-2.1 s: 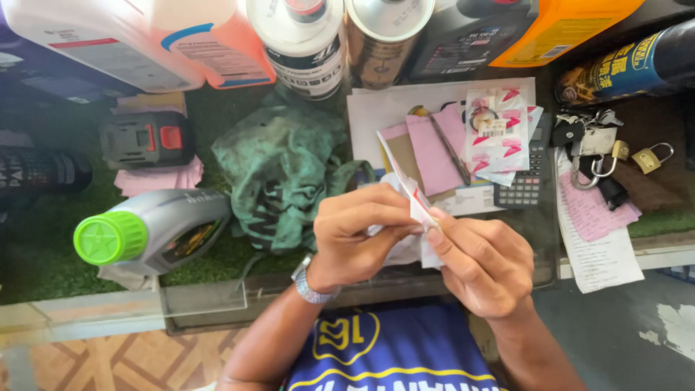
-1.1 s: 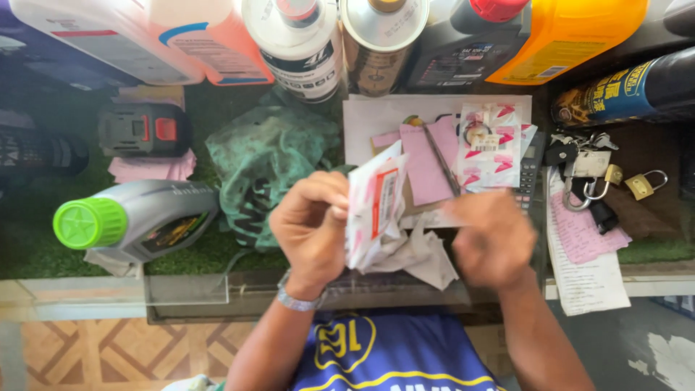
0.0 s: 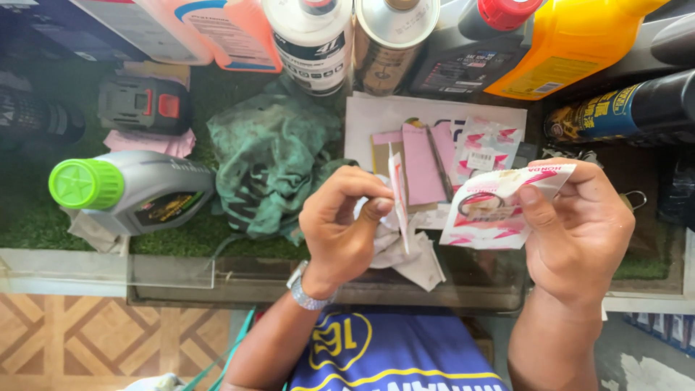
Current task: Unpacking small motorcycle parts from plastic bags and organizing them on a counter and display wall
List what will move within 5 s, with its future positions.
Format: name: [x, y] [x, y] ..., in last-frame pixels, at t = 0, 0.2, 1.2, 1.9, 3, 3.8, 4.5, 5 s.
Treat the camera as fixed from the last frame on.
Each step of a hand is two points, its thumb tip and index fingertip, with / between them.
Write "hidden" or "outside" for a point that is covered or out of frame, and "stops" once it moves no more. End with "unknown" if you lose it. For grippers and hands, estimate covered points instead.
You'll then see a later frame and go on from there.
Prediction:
stack of white parts packets with red barcode label: [399, 199] [400, 204] [355, 220] [344, 188] [296, 206] [311, 204] [311, 226] [298, 254]
Honda packet with large O-ring: [500, 206] [492, 208] [408, 195] [399, 195] hidden hidden hidden hidden
Honda packet with small O-ring: [486, 150] [486, 150] [486, 150] [486, 150] [486, 150] [416, 190] hidden hidden
left hand: [389, 195]/[386, 198] [389, 198]/[387, 201] [363, 215]/[362, 217] [343, 206]/[341, 214] [281, 196]/[288, 202] [313, 197]/[310, 198] [286, 216]/[292, 222] [279, 244]/[283, 251]
right hand: [526, 187]/[540, 174] [523, 186]/[545, 174] [406, 229]/[449, 187] [365, 237]/[398, 199] [416, 210]/[424, 189] [437, 187]/[446, 182] [324, 248]/[315, 246] [307, 284]/[306, 271]

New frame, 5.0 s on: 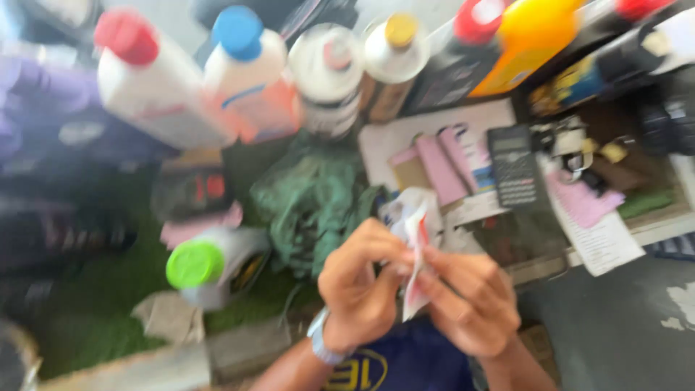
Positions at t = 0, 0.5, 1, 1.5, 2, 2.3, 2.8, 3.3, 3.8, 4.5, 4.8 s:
stack of white parts packets with red barcode label: [415, 264] [587, 316] outside outside outside outside outside outside outside outside outside
left hand: [406, 258]/[407, 263] [597, 300]/[577, 304] outside outside outside outside outside outside outside outside outside
right hand: [425, 288]/[422, 278] [620, 337]/[679, 267] outside outside outside outside outside outside outside outside outside

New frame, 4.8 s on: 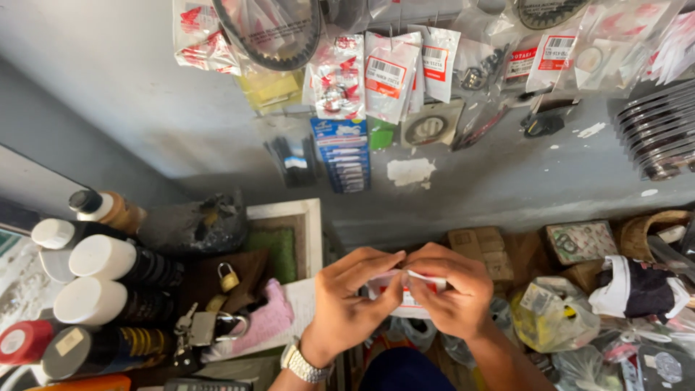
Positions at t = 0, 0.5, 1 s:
stack of white parts packets with red barcode label: [408, 293] [407, 284] [417, 280]
left hand: [404, 277]/[403, 258] [408, 269]/[407, 253] [418, 266]/[415, 249]

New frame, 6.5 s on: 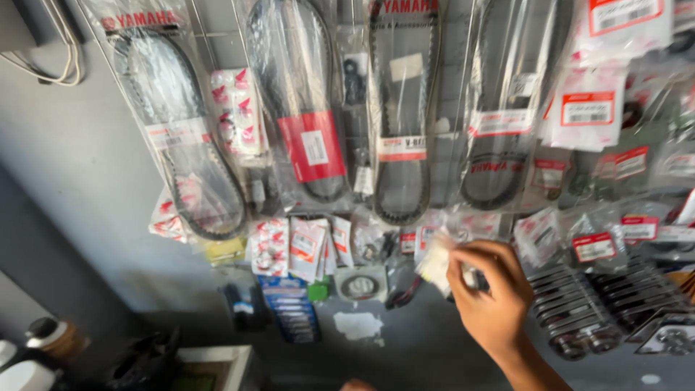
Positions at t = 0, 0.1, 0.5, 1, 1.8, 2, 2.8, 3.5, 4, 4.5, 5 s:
bunch of small clear zip bags of parts: [440, 261] [410, 312] outside outside hidden hidden outside hidden hidden hidden hidden
right hand: [454, 252]/[455, 252] [429, 303]/[433, 301] outside outside outside outside outside outside outside outside outside

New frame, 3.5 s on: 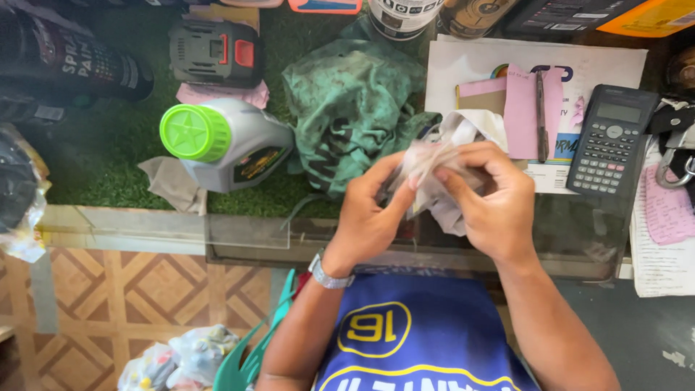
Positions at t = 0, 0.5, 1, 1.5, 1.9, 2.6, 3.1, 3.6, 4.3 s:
bunch of small clear zip bags of parts: [432, 174] [426, 187] [414, 207] [436, 206] [435, 186] [388, 160] [388, 160] [393, 162] [385, 214]
single small zip bag with QR label: hidden hidden hidden hidden [490, 186] [484, 169] [489, 185] [407, 199] [407, 199]
left hand: [415, 179]/[421, 155] [397, 183]/[389, 175] [401, 214]/[408, 167] [412, 210]/[430, 176] [406, 187]/[416, 169] [360, 164]/[354, 141] [361, 173]/[361, 162] [380, 167]/[382, 172] [387, 223]/[382, 182]
right hand: [434, 169]/[452, 165] [446, 167]/[452, 153] [431, 179]/[442, 167] [458, 196]/[468, 175] [500, 177]/[508, 172] [508, 163]/[514, 151] [506, 186]/[510, 171] [433, 156]/[424, 149] [408, 211]/[405, 205]

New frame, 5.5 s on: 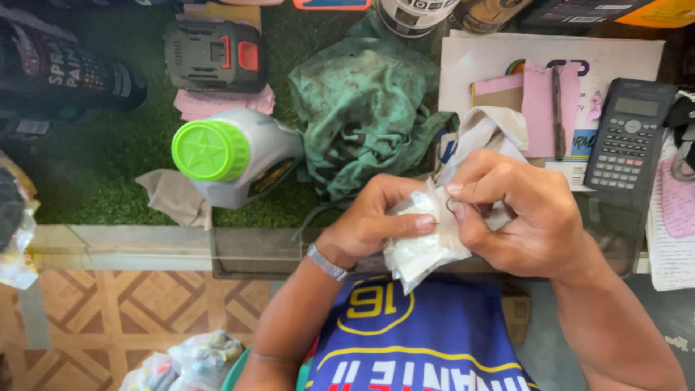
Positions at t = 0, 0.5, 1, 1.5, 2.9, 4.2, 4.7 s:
bunch of small clear zip bags of parts: [426, 239] [415, 236] [390, 230] [391, 198] [438, 156] [427, 150] [427, 150]
white cloth rag: [489, 141] [489, 141] [489, 141] [489, 141] hidden [611, 215] [599, 218]
bent paper-clip wire hook: [450, 202] [446, 219] [435, 149] [427, 98] hidden hidden hidden
left hand: [430, 223]/[438, 221] [422, 230]/[430, 222] [385, 221]/[400, 224] [391, 196]/[372, 209] [471, 186]/[485, 170] [525, 264]/[534, 239] [510, 264]/[529, 241]
right hand: [456, 201]/[472, 205] [458, 232]/[453, 205] [457, 210]/[453, 210] [427, 105]/[429, 98] unknown

